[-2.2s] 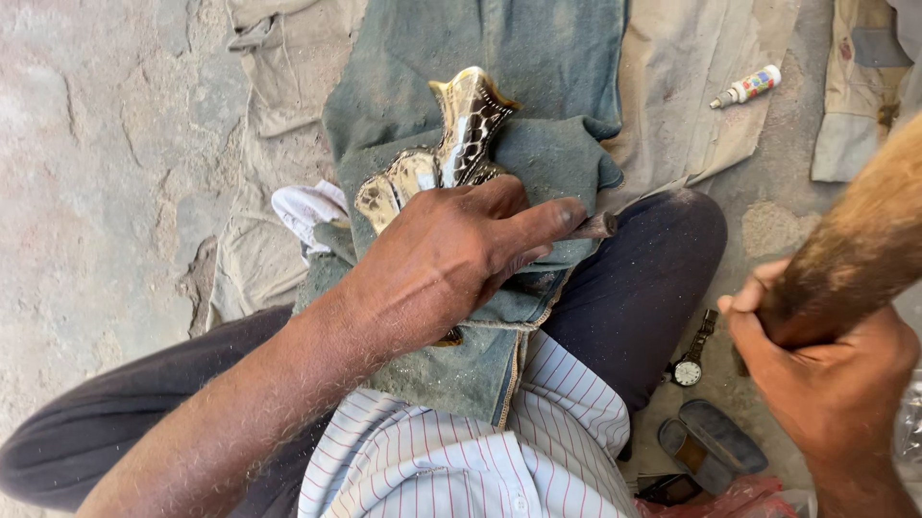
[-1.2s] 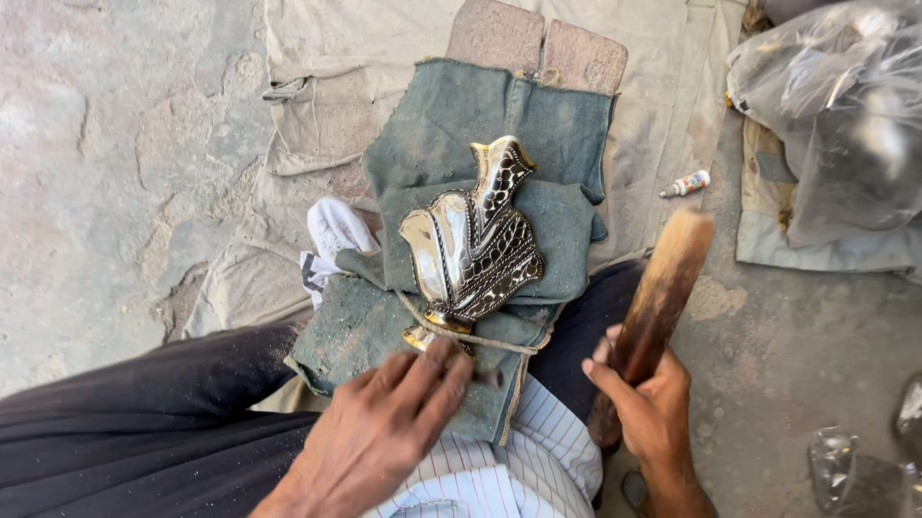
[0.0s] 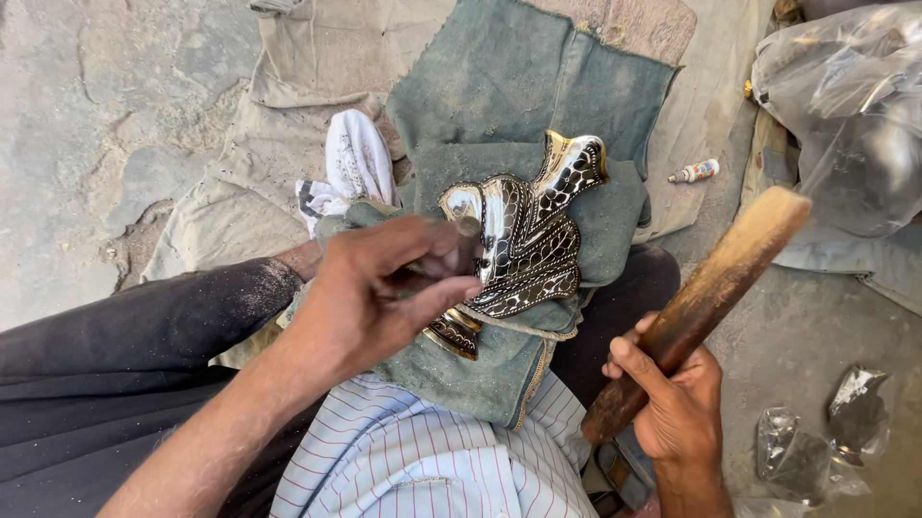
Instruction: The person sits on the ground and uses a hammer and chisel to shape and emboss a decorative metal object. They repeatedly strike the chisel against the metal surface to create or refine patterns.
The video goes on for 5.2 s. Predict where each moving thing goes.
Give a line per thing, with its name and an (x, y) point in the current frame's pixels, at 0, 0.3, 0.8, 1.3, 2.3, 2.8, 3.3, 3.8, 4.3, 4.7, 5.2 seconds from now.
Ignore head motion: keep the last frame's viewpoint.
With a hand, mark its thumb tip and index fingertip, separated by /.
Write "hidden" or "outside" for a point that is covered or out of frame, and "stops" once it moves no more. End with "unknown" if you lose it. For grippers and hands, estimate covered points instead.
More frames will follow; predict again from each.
wooden mallet stick: (694, 314) (780, 293) (800, 256) (702, 293) (703, 284) (739, 262) (698, 275) (802, 283) (685, 291) (799, 274) (797, 310)
metal chisel: (467, 252) (541, 235) (558, 233) stops
left hand: (472, 295)/(472, 254) (529, 264)/(549, 220) (541, 260)/(569, 210) (541, 261)/(565, 214) (544, 258)/(568, 211) (543, 260)/(570, 213) (546, 257)/(572, 217) (548, 258)/(569, 213) stops
right hand: (620, 343)/(639, 320) (671, 371)/(712, 306) (710, 352)/(736, 277) (714, 340)/(721, 312) (710, 343)/(717, 312) (705, 327)/(720, 270) (712, 337)/(723, 299) (705, 336)/(712, 325) (701, 338)/(712, 308) (701, 322)/(717, 290) (715, 314)/(758, 261)

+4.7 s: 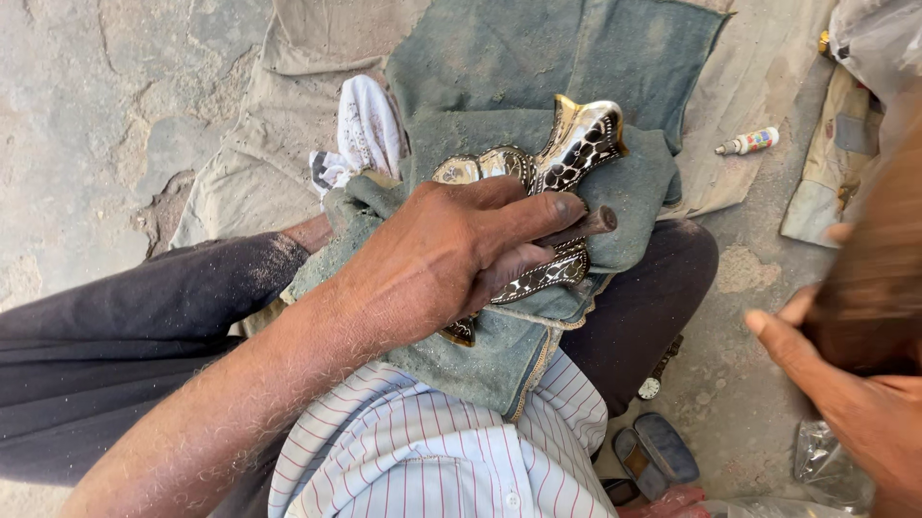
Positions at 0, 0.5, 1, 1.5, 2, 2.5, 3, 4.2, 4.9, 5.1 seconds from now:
wooden mallet stick: (882, 273) (875, 319) (773, 252) (806, 251) (723, 288) (866, 374) (798, 251) (797, 237) (730, 252) (808, 279)
metal chisel: (575, 230) (571, 235) (562, 230) (560, 237) (558, 248) (555, 226) (559, 231) (562, 242) (557, 247) (459, 217)
left hand: (549, 260)/(577, 205) (546, 262)/(576, 207) (542, 259)/(567, 206) (536, 264)/(565, 210) (538, 272)/(569, 222) (540, 258)/(554, 210) (537, 265)/(563, 206) (540, 266)/(571, 211) (530, 269)/(552, 231) (497, 262)/(487, 213)
right hand: (747, 325)/(771, 287) (765, 319)/(826, 256) (764, 327)/(792, 281) (771, 323)/(827, 256) (754, 332)/(792, 271) (817, 347)/(841, 312) (820, 331)/(820, 301) (788, 309)/(800, 274) (766, 333)/(786, 285) (697, 333)/(722, 296)

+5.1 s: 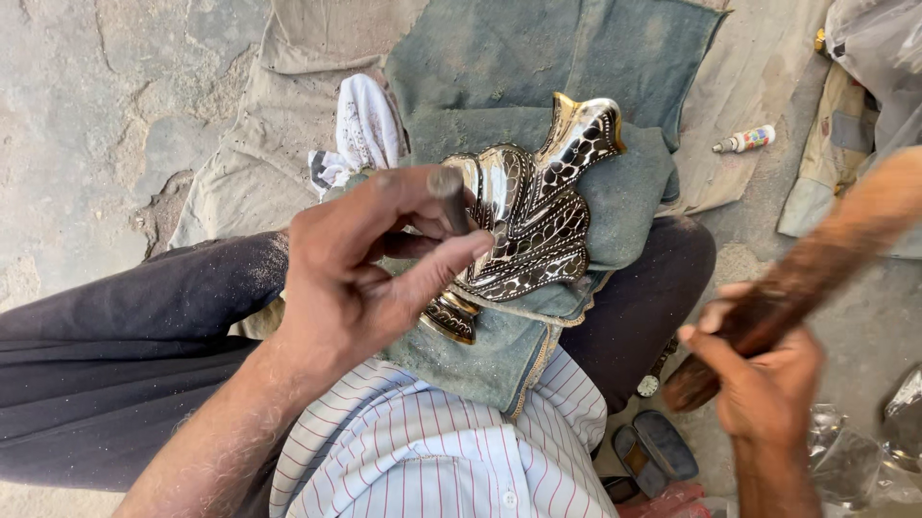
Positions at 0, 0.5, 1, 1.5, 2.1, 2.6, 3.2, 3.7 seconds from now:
wooden mallet stick: (804, 276) (851, 303) (768, 238) (877, 313) (742, 237) (695, 300) (673, 295) (671, 296)
metal chisel: (455, 210) (549, 214) (563, 234) (575, 241) (556, 250) hidden hidden (495, 449)
left hand: (493, 256)/(483, 207) (537, 252)/(558, 199) (541, 261)/(573, 206) (546, 263)/(573, 213) (531, 267)/(551, 230) (557, 506)/(557, 500) (409, 240)/(409, 220) (470, 472)/(502, 434)
right hand: (693, 329)/(718, 292) (759, 340)/(789, 308) (799, 318)/(809, 277) (790, 309)/(833, 259) (764, 320)/(782, 270) (637, 326)/(663, 299) (627, 327)/(648, 295) (621, 321)/(643, 292)

